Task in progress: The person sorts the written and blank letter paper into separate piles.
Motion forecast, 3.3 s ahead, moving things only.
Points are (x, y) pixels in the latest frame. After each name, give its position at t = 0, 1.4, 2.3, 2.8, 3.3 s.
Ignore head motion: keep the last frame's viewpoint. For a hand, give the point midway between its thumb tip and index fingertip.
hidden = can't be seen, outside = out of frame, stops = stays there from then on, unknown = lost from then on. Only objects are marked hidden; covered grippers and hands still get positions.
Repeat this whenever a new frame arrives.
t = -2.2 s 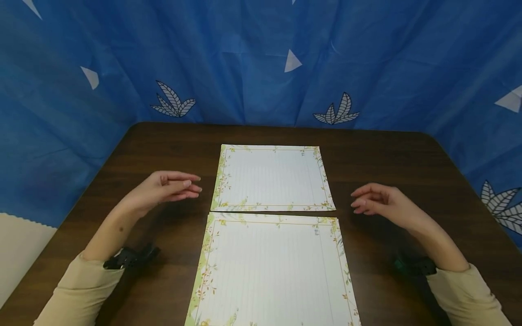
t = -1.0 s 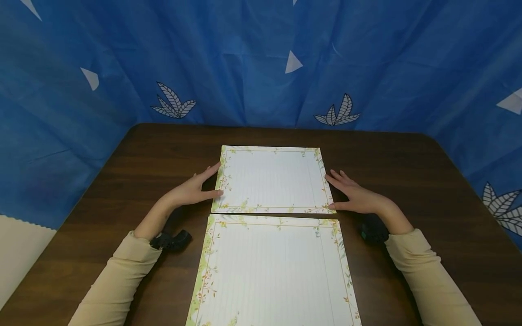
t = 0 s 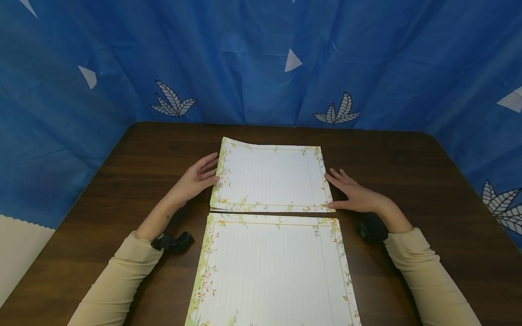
floral-bordered letter paper: (272, 175) (272, 174) (271, 170) (274, 165) (280, 156)
left hand: (216, 167) (215, 173) (215, 179) (216, 178) (215, 171)

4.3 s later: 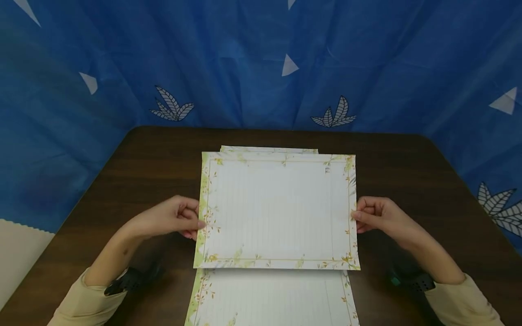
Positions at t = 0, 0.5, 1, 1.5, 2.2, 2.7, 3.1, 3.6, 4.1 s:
floral-bordered letter paper: (278, 209) (273, 251) (273, 264) (272, 270) stops
floral-bordered letter paper: (270, 150) (270, 150) (270, 150) (270, 150) (270, 150) (270, 150) (270, 150) (270, 150) (270, 177)
left hand: (201, 226) (191, 268) (191, 282) (188, 289) (191, 218) (205, 167) (210, 174) (219, 177) (214, 165)
right hand: (356, 219) (353, 260) (355, 272) (355, 279) (359, 215) (333, 175) (326, 181) unknown

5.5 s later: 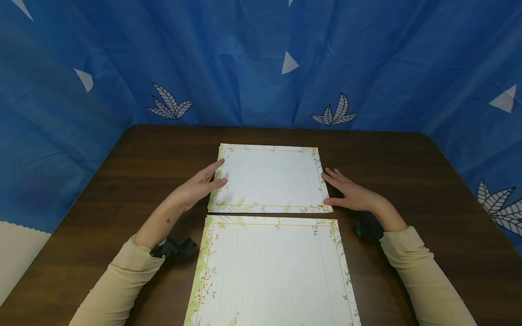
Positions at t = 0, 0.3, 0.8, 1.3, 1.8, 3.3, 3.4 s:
floral-bordered letter paper: (270, 177) (270, 176) (270, 175) (271, 174) (269, 173) (190, 166) hidden
left hand: (222, 169) (221, 170) (211, 168) (208, 168) (218, 178) (120, 181) unknown

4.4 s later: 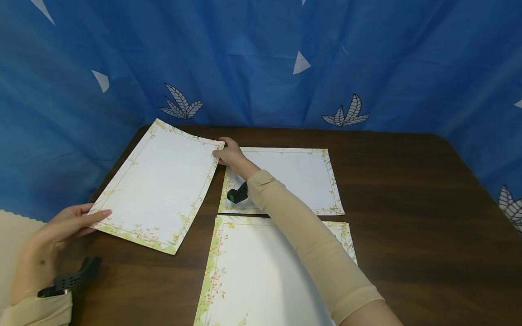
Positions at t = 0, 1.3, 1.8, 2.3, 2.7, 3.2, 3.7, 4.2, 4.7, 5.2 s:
floral-bordered letter paper: (162, 184) (161, 197) stops
floral-bordered letter paper: (290, 177) (290, 177) (290, 177) (290, 177) (284, 183) (284, 182) (284, 178) (282, 167) (277, 162) (263, 178)
left hand: (104, 214) (96, 199) (203, 176) (215, 176) (219, 178) (227, 170) (230, 170) (228, 165) (218, 166) (197, 176)
right hand: (213, 144) (270, 143) (343, 185) (337, 200) unknown

